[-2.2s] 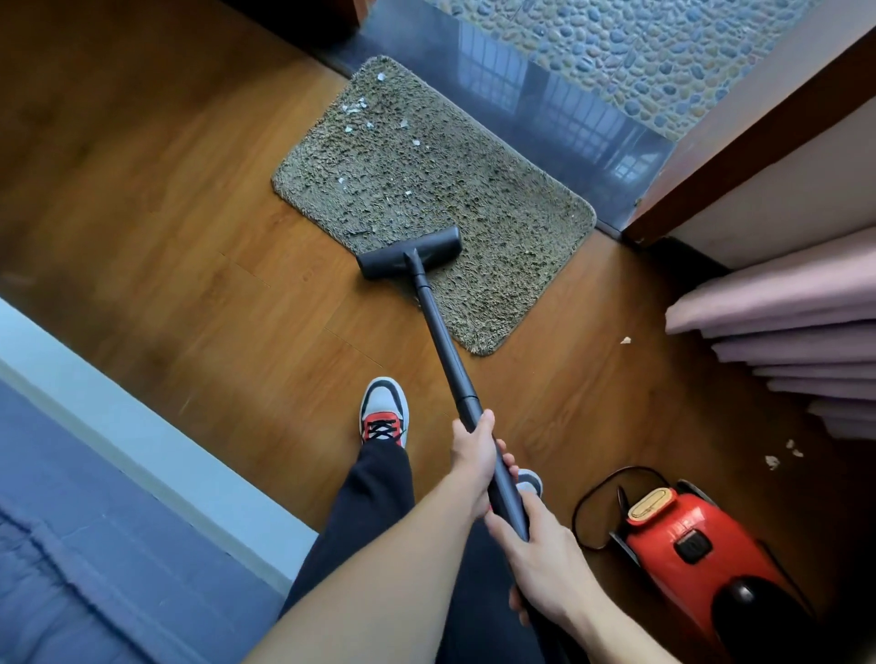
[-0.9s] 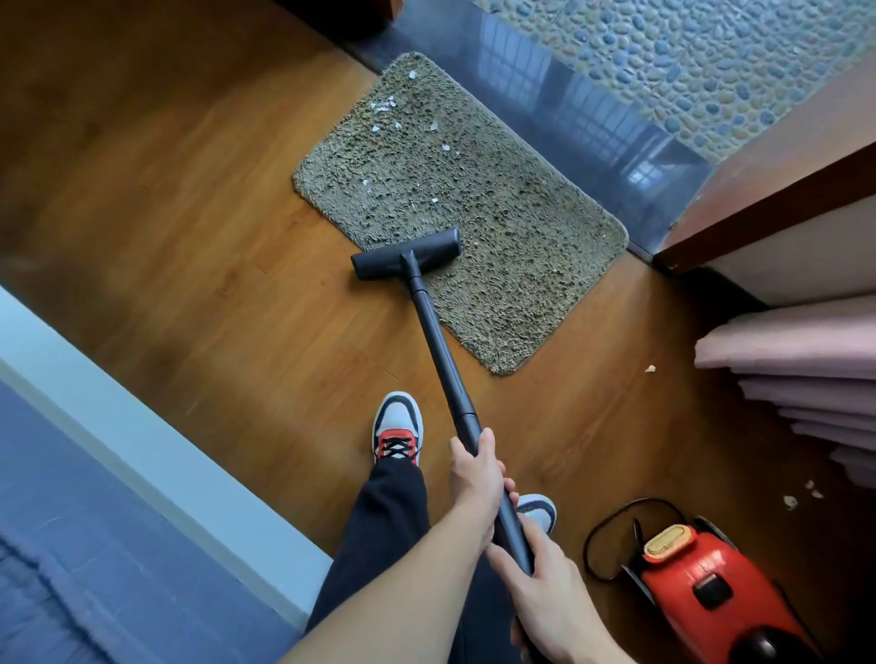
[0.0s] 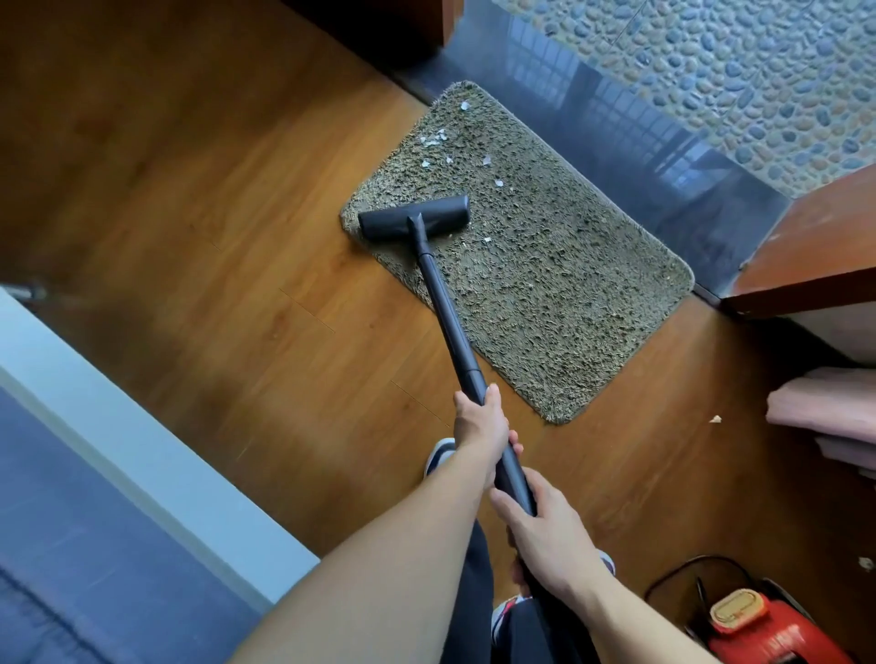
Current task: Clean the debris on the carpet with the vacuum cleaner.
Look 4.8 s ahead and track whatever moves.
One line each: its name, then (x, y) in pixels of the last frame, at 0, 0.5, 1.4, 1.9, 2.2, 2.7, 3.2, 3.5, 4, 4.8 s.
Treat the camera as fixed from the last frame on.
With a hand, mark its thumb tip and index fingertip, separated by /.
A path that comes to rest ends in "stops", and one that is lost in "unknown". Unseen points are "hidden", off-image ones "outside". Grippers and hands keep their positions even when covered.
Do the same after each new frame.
black vacuum wand with floor nozzle: (461, 352) (462, 355) (536, 444) (536, 387) (541, 376) (603, 456) (577, 359) (540, 281) (535, 267) (551, 294)
left hand: (490, 389)/(483, 401) (486, 391)/(478, 401) (562, 492)/(547, 491) (555, 427)/(541, 431) (560, 412)/(549, 420) (624, 498)/(605, 499) (592, 401)/(585, 415) (559, 326)/(550, 337) (552, 310)/(544, 321) (570, 339)/(561, 350)
right hand: (495, 492)/(495, 483) (489, 493)/(491, 475) (572, 620)/(582, 572) (559, 534)/(559, 523) (566, 516)/(566, 523) (659, 632)/(658, 612) (601, 506)/(601, 477) (557, 406)/(557, 394) (552, 387)/(553, 377) (569, 421)/(568, 416)

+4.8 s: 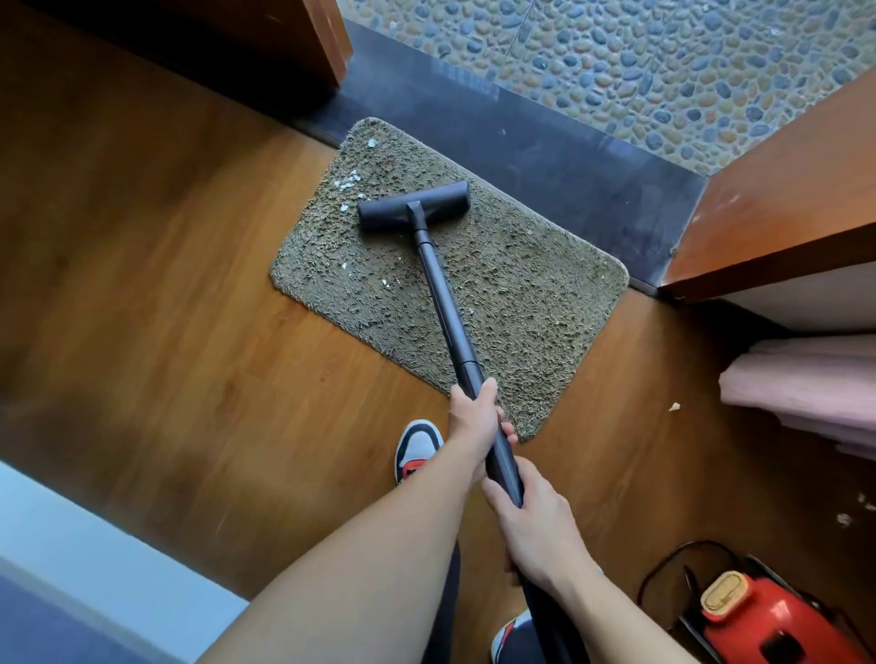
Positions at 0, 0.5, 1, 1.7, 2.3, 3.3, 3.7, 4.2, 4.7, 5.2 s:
black vacuum wand with floor nozzle: (460, 345) (490, 409) (470, 355) (495, 405) (397, 343) (386, 329) (407, 387) (363, 316) (351, 279) (364, 244)
left hand: (490, 383)/(485, 393) (526, 454)/(523, 463) (499, 390)/(495, 402) (531, 446)/(528, 458) (434, 378)/(433, 391) (426, 364)/(426, 379) (446, 423)/(441, 433) (405, 350)/(403, 364) (387, 313)/(384, 328) (399, 281)/(396, 296)
right hand: (488, 480)/(489, 472) (531, 565)/(534, 541) (493, 490)/(499, 497) (532, 563)/(537, 552) (427, 477)/(440, 464) (417, 458)/(427, 461) (446, 529)/(453, 514) (392, 440)/(399, 443) (363, 396)/(373, 410) (369, 347)/(386, 364)

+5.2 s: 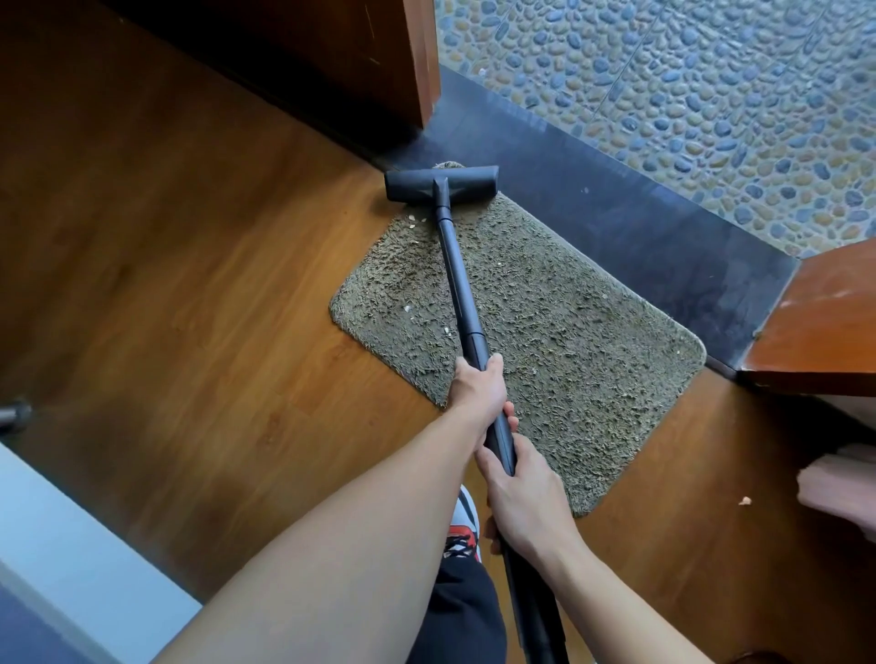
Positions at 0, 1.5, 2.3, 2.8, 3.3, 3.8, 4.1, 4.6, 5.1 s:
black vacuum wand with floor nozzle: (468, 319) (461, 367) (454, 364) (498, 475) (481, 432) (453, 352) (456, 374) (497, 478) (480, 432)
left hand: (494, 357)/(485, 369) (493, 405)/(483, 415) (485, 398)/(476, 405) (537, 518)/(529, 525) (512, 476)/(491, 474) (483, 390)/(477, 399) (489, 411)/(483, 420) (533, 512)/(527, 521) (510, 467)/(500, 471)
right hand: (479, 447)/(485, 459) (486, 514)/(495, 526) (471, 532)/(475, 527) outside/(548, 654) (527, 626)/(523, 596) (474, 504)/(484, 515) (486, 532)/(494, 543) outside (520, 612)/(525, 611)

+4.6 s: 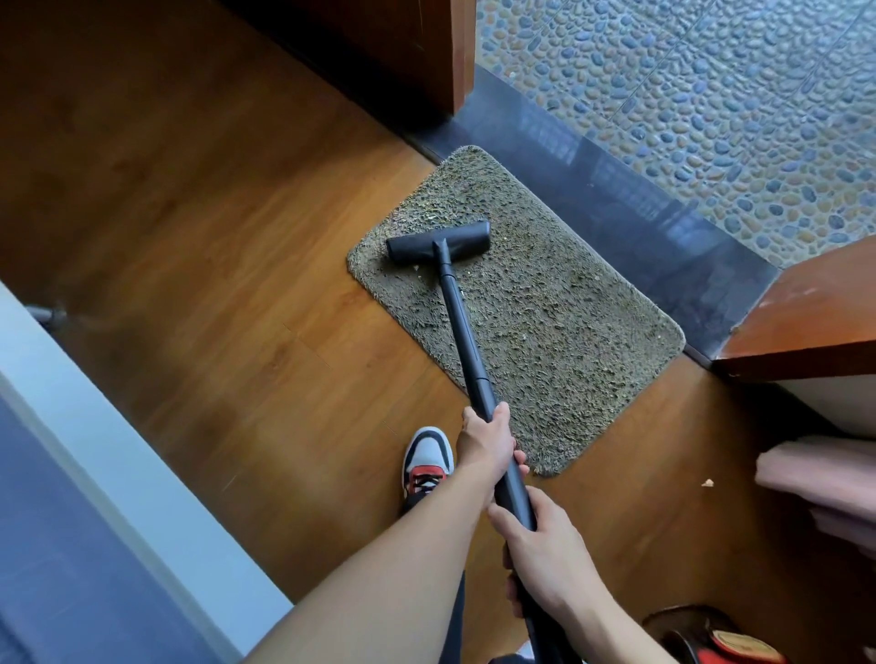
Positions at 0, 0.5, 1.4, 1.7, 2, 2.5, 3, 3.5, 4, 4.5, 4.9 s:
black vacuum wand with floor nozzle: (472, 364) (463, 330) (470, 378) (494, 464) (490, 473) (461, 406) (467, 395) (534, 500) (492, 446) (441, 365) (450, 404)
left hand: (500, 406)/(495, 418) (486, 371)/(477, 381) (501, 416)/(493, 423) (528, 501)/(522, 507) (522, 509)/(515, 515) (489, 444)/(481, 453) (496, 432)/(479, 436) (566, 546)/(546, 542) (520, 489)/(500, 490) (467, 400)/(458, 410) (484, 443)/(478, 454)
right hand: (492, 506)/(495, 510) (475, 457)/(479, 460) (507, 518)/(514, 526) (544, 637)/(552, 646) (535, 651)/(545, 662) (488, 556)/(499, 570) (495, 540)/(500, 547) outside (528, 616)/(530, 608) (462, 494)/(469, 498) (481, 552)/(487, 559)

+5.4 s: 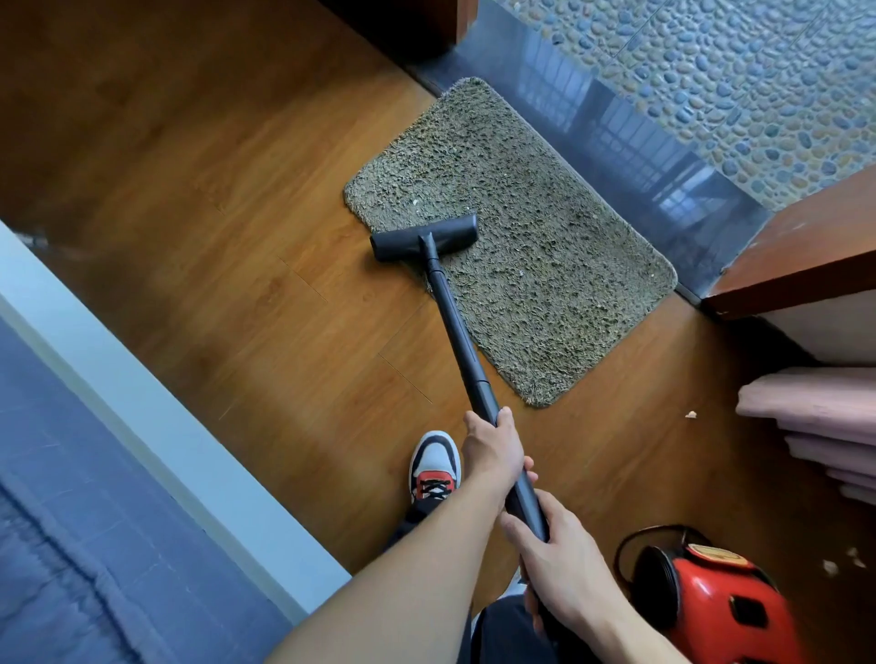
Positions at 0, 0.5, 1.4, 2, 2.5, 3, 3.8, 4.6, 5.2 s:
black vacuum wand with floor nozzle: (469, 366) (450, 305) (465, 332) (531, 448) (507, 395) (448, 293) (468, 350) (461, 296) (585, 461)
left hand: (500, 412)/(494, 422) (479, 349)/(472, 366) (492, 379)/(486, 392) (563, 497)/(554, 505) (536, 441)/(523, 448) (474, 333)/(468, 346) (496, 394)/(490, 406) (481, 336)/(474, 350) (598, 510)/(584, 517)
right hand: (505, 510)/(506, 500) (474, 432)/(478, 433) (491, 470)/(501, 484) (579, 630)/(581, 623) (547, 556)/(548, 550) (477, 413)/(484, 422) (500, 491)/(507, 499) (480, 415)/(487, 422) (613, 638)/(622, 622)

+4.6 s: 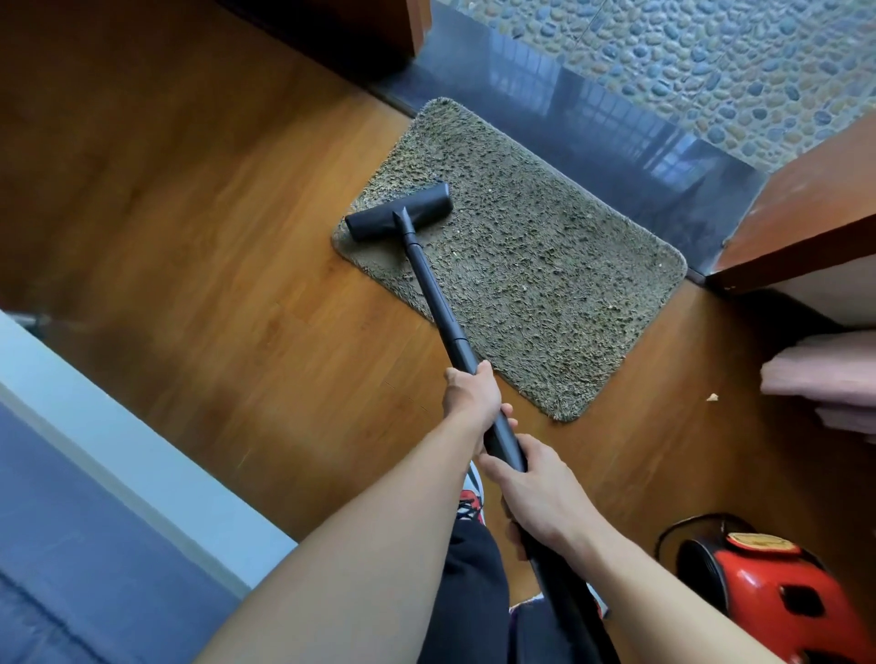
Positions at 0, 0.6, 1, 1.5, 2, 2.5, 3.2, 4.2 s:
black vacuum wand with floor nozzle: (450, 330) (603, 483) (636, 495) (659, 411) (653, 341) (639, 422) (545, 488) (416, 361)
left hand: (479, 365)/(475, 378) (626, 529)/(613, 537) (649, 537)/(637, 546) (661, 455)/(645, 462) (647, 389)/(629, 398) (639, 466)/(625, 475) (567, 526)/(558, 534) (451, 401)/(449, 411)
right hand: (486, 458)/(494, 463) outside/(664, 658) outside (678, 562)/(671, 569) (650, 462)/(641, 487) (651, 578)/(646, 586) (563, 657)/(572, 657) (435, 498)/(445, 506)

